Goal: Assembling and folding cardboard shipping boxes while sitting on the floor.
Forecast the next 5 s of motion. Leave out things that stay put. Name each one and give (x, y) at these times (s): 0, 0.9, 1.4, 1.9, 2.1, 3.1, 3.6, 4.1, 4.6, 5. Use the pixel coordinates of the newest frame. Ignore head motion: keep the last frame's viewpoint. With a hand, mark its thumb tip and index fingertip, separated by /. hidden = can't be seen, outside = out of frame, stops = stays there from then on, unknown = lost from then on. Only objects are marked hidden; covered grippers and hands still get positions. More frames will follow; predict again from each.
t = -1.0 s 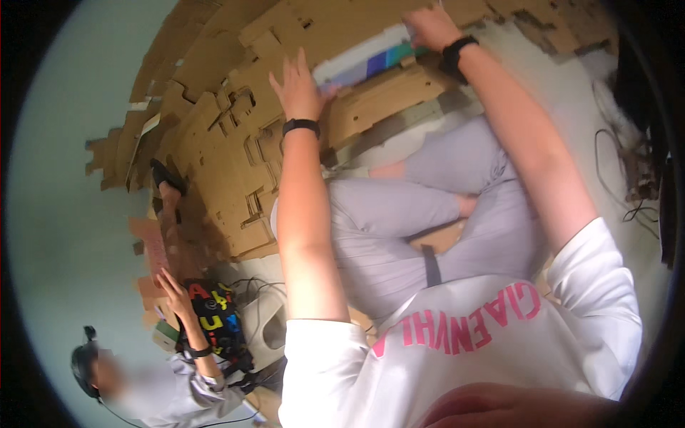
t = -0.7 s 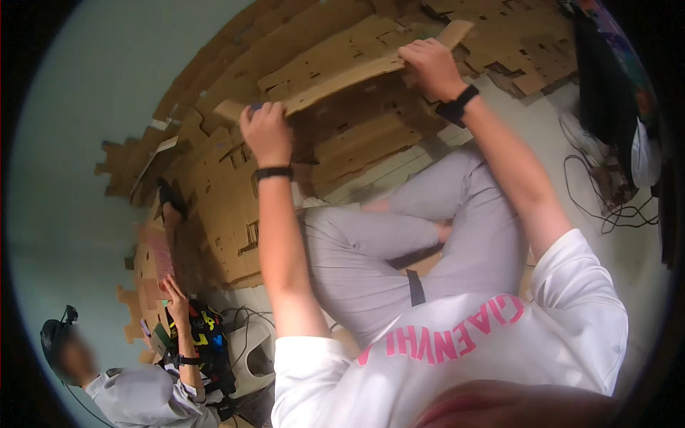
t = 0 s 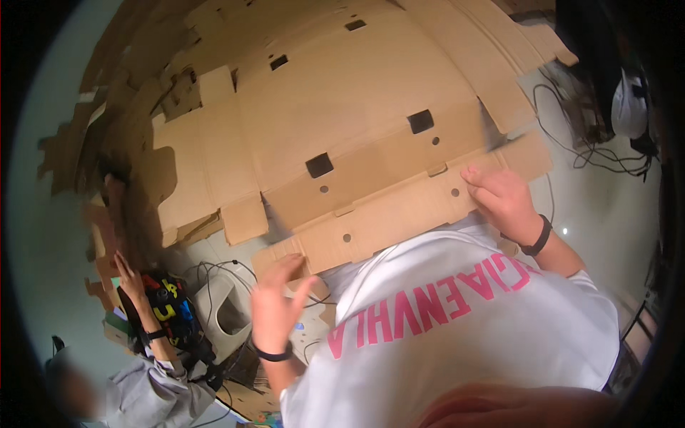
die-cut cardboard box with peach print: (340, 104) (341, 100) (339, 83) (340, 79) (333, 83) (345, 90) (343, 98) stops
left hand: (301, 273)/(287, 261) (223, 180)/(232, 197) (233, 202)/(228, 200) (243, 201)/(236, 199) (252, 192)/(233, 191) (234, 109)/(219, 65) unknown
right hand: (479, 194)/(478, 188) (477, 194)/(471, 188) (503, 111)/(497, 103) (483, 66)/(488, 68) (461, 76)/(475, 71) (462, 72)/(446, 48) (427, 28)/outside (422, 15)/outside (422, 5)/outside (391, 4)/(382, 3)

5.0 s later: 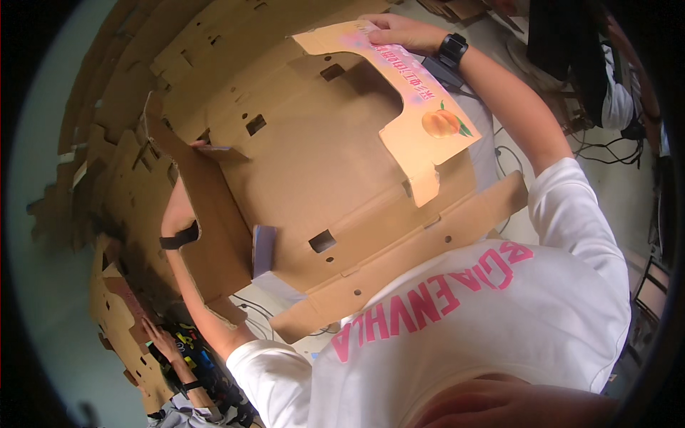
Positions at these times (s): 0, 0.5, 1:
die-cut cardboard box with peach print: (333, 156) (328, 178) (323, 177)
left hand: (215, 181)/(198, 141) (254, 240)/(236, 188) (282, 250)/(258, 209)
right hand: (364, 41)/(352, 35) (386, 66)/(351, 41) (437, 153)/(411, 122)

